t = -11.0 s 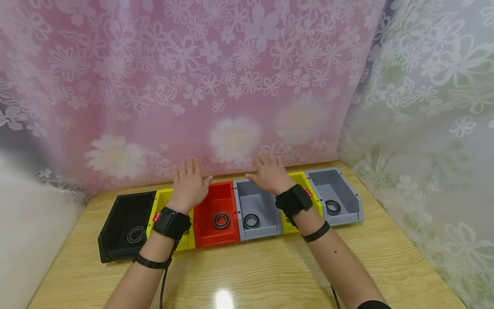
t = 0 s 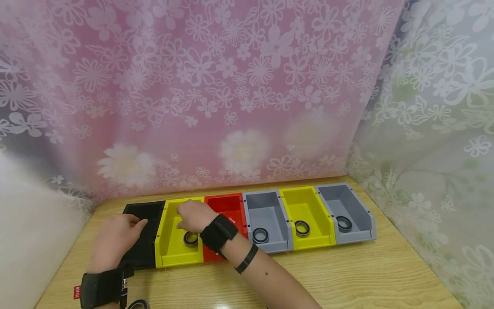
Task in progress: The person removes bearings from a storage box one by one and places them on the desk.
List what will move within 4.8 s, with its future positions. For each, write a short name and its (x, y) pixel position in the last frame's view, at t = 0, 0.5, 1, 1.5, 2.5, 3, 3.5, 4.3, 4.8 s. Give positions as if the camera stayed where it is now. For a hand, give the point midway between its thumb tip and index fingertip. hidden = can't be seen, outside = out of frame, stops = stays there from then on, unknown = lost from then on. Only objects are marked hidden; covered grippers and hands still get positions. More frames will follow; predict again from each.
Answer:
black and silver ball bearing: (191, 238) (191, 238) hidden hidden hidden hidden hidden (176, 245) (175, 270)
left hand: (148, 223) (161, 236) stops
right hand: (181, 223) (182, 231) (183, 240) (187, 244) (188, 243) (189, 242) (184, 238) (181, 247) (181, 275)

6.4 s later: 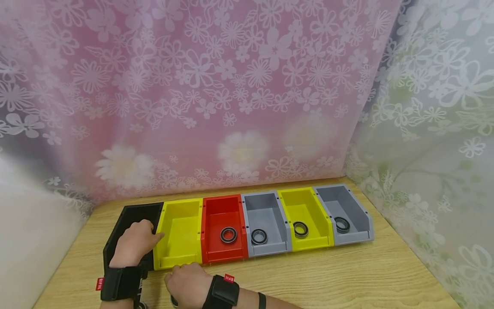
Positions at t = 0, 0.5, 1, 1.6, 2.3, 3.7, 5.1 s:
left hand: (161, 240) (162, 240) (162, 239) (162, 240) (163, 232) (209, 240) (208, 239)
right hand: (175, 301) (175, 301) (172, 288) (186, 244) (204, 217) (226, 220) (224, 243)

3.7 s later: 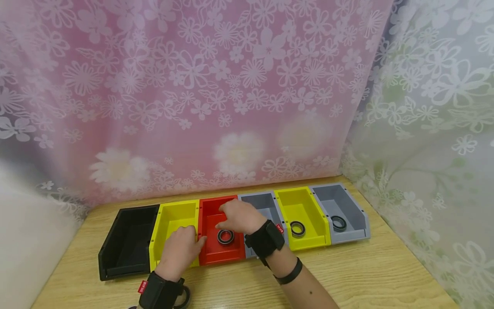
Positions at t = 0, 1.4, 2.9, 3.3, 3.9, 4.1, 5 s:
black and silver ball bearing: (225, 236) hidden hidden hidden (214, 236) (214, 234) (221, 265)
right hand: (222, 221) (221, 244) (224, 237) (224, 241) (220, 239) (218, 236) (222, 266)

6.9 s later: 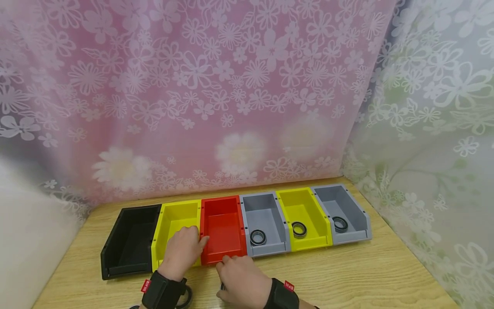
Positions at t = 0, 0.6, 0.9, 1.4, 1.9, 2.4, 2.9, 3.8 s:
left hand: (208, 241) (207, 241) (207, 241) (207, 242) (207, 236) (234, 225) (252, 231) (252, 238)
right hand: (223, 286) (224, 237) (233, 224) (248, 211) (255, 209) (266, 203) (276, 198) (264, 205)

